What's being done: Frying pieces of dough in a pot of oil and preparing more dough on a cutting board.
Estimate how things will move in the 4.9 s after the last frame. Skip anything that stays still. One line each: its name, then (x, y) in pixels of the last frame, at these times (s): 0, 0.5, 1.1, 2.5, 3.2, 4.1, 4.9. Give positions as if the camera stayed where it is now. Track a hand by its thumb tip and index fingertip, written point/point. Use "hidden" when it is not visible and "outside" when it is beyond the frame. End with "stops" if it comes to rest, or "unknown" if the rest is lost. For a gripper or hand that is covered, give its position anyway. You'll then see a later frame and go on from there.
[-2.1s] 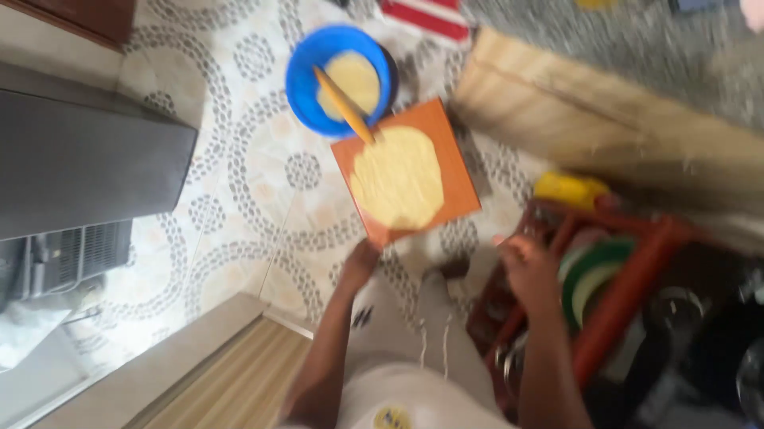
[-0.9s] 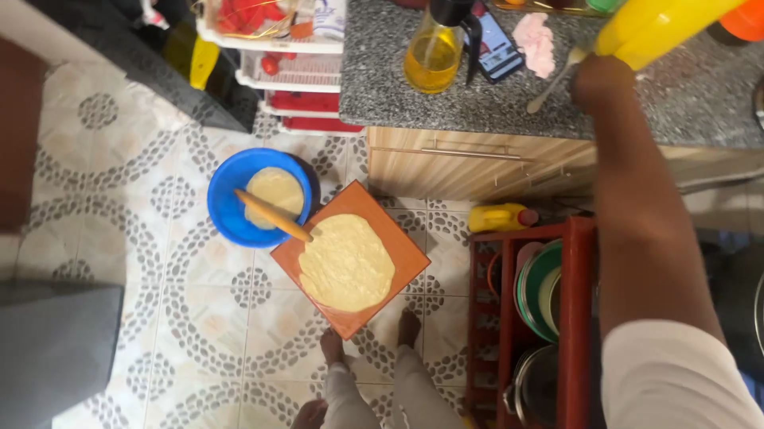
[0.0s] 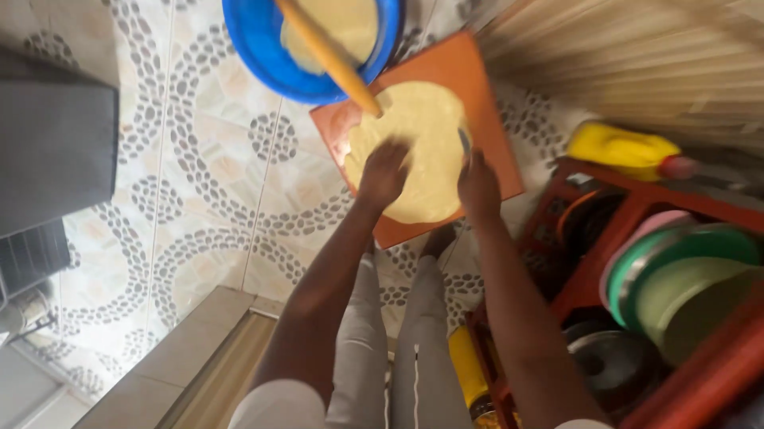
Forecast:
small table knife: (466, 145) (435, 97) (463, 197) (433, 216) (375, 135) hidden (347, 159)
left hand: (408, 162)/(409, 146) (418, 112)/(430, 85) (438, 113)/(440, 85) (397, 114)/(394, 92) (352, 131)/(346, 106) (346, 131)/(345, 110) (348, 150)/(354, 135)
right hand: (467, 162)/(471, 155) (439, 116)/(442, 113) (463, 225)/(462, 205) (439, 238)/(440, 219) (393, 153)/(391, 132) (452, 303)/(462, 301) (362, 176)/(361, 155)

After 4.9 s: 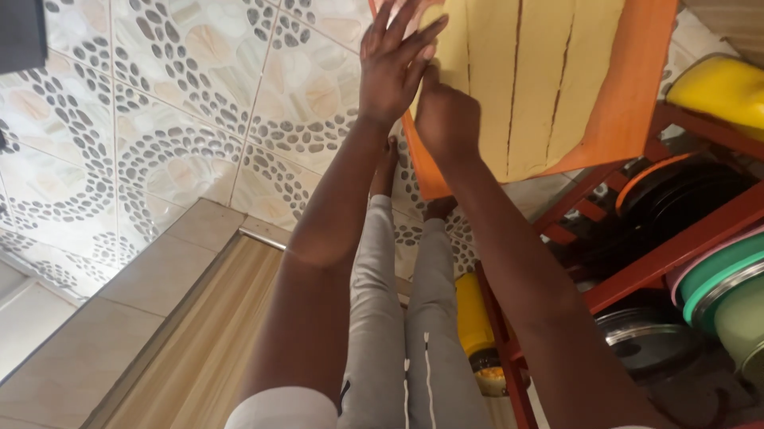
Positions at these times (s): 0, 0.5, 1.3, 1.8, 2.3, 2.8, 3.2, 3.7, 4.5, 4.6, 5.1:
small table knife: (430, 64) (495, 61) (615, 54) (638, 48) (634, 87) (595, 95) (710, 105) (613, 137) (591, 144) stops
left hand: (428, 47)/(443, 22) (443, 50)/(451, 23) (583, 69)/(584, 5) (582, 83)/(600, 5) (606, 111)/(610, 18) (584, 111)/(628, 26) (581, 114)/(634, 26) (557, 151)/(599, 69) (565, 160)/(605, 79) (567, 156)/(606, 76) (568, 159)/(610, 82)
right hand: (430, 94)/(435, 59) (474, 272)/(476, 258) (638, 68)/(622, 45) (672, 64)/(668, 65) (664, 105)/(647, 86) (625, 108)/(610, 95) (716, 102)/(745, 102) (637, 152)/(621, 135) (624, 160)/(602, 143) (625, 162)/(606, 146) (616, 162)/(598, 146)

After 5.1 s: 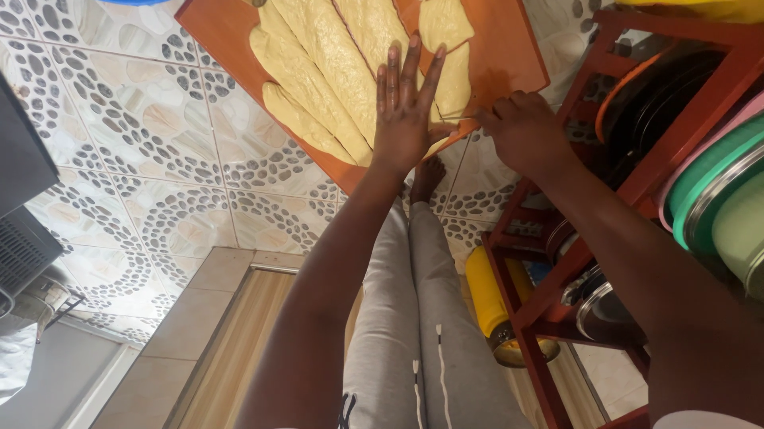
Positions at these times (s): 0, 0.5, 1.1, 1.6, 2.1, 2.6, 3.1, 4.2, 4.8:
small table knife: (470, 117) (474, 84) (467, 117) (470, 121) (483, 105) (483, 95) (466, 121) (483, 50) (467, 56)
oblong dough piece: (452, 81) (452, 81) (452, 81) (452, 81) (452, 81) (452, 81) (452, 81) (468, 85) (478, 107)
left hand: (461, 131)/(440, 54) (441, 89)/(419, 39) (461, 125)/(436, 60) (465, 128)/(445, 63) (445, 117)/(404, 50) (431, 97)/(399, 53) (460, 131)/(435, 68) (465, 76)/(444, 66) (474, 111)/(468, 95)
right hand: (502, 120)/(478, 111) (518, 100)/(492, 87) (504, 120)/(481, 114) (507, 123)/(488, 117) (525, 116)/(502, 105) (523, 107)/(501, 91) (501, 126)/(479, 115) (494, 71)/(508, 63) (471, 126)/(480, 74)

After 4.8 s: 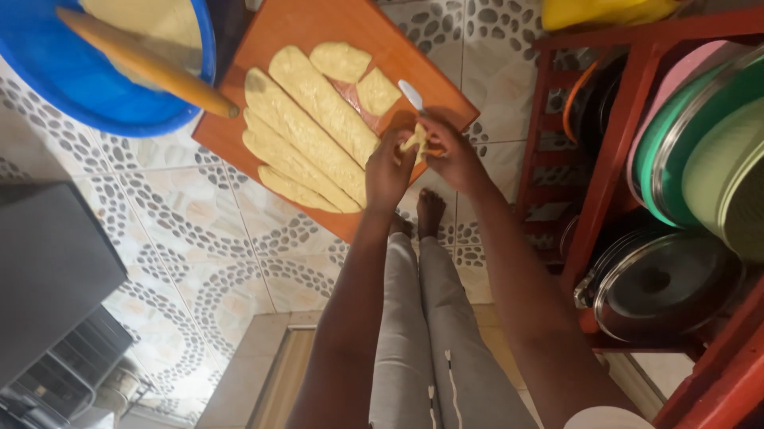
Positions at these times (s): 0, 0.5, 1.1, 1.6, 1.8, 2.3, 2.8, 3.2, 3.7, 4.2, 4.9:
oblong dough piece: (417, 141) (409, 136) (465, 233) hidden hidden hidden hidden hidden hidden hidden hidden
rounded dough piece: (340, 61) (340, 61) (340, 61) (340, 61) (340, 61) (340, 61) (340, 61) (340, 61) (345, 82) (355, 127) hidden
left hand: (420, 145)/(412, 134) (388, 128)/(389, 114) (431, 195)/(446, 176) outside (329, 337)/(350, 276) (288, 285)/(295, 251) (325, 211)/(317, 198) (331, 117)/(327, 111) (294, 100)/(329, 81) (302, 154)/(332, 91) unknown
right hand: (426, 157)/(418, 116) (407, 138)/(407, 116) (469, 215)/(471, 197) unknown

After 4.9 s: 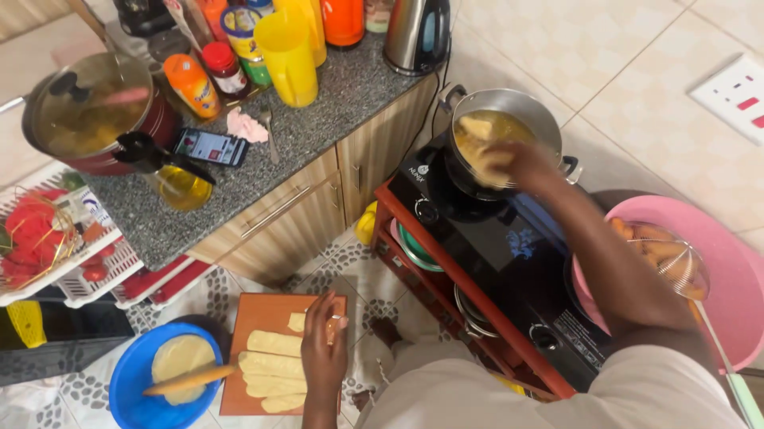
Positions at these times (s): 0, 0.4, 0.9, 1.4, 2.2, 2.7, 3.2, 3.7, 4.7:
rounded dough piece: (492, 167) (537, 124) (523, 135) hidden hidden hidden hidden hidden hidden
square dough piece: (297, 322) (297, 322) (297, 322) (297, 322) (309, 326) (297, 320) (378, 283) (532, 134) hidden
left hand: (340, 319)/(334, 296) (326, 327)/(324, 312) (326, 329)/(326, 316) (291, 365)/(290, 359) (304, 331)/(289, 330) (304, 320)/(297, 317) (381, 296)/(363, 273) (343, 289)/(331, 271) (313, 418)/(302, 415)
right hand: (490, 172)/(483, 160) (543, 116)/(536, 113) (551, 97)/(551, 93) (381, 236)/(381, 235) (308, 320)/(304, 320) (310, 318)/(295, 316) (387, 280)/(383, 275) (533, 126)/(529, 118) (334, 289)/(332, 276)

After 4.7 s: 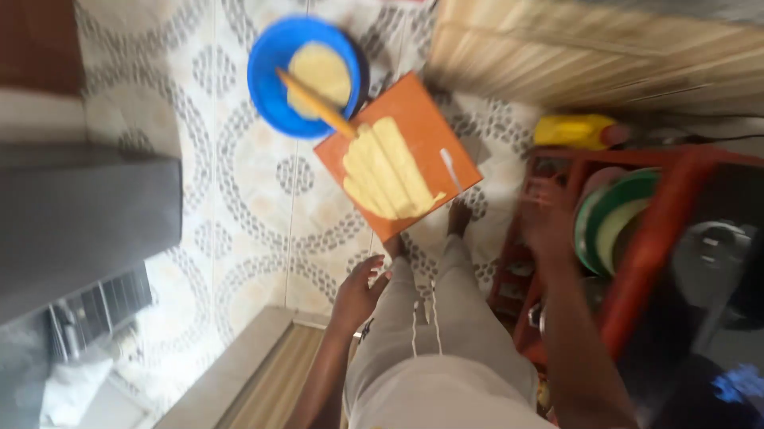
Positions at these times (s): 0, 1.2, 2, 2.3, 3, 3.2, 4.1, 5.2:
small table knife: (451, 169) (399, 141) (479, 105) (414, 153) (407, 159) (424, 153) (420, 175) (440, 178)
left hand: (390, 275)/(382, 260) (394, 155)/(369, 135) (398, 154)/(375, 131) (403, 167)/(379, 141) (406, 167)/(385, 143) (407, 171)/(387, 144) (411, 181)/(392, 155) (416, 199)/(399, 165)
right hand: (501, 182)/(515, 168) (416, 142)/(406, 136) (490, 111)/(483, 103) (436, 151)/(422, 149) (426, 157)/(414, 154) (444, 151)/(437, 149) (439, 175)/(424, 170) (456, 180)/(452, 177)

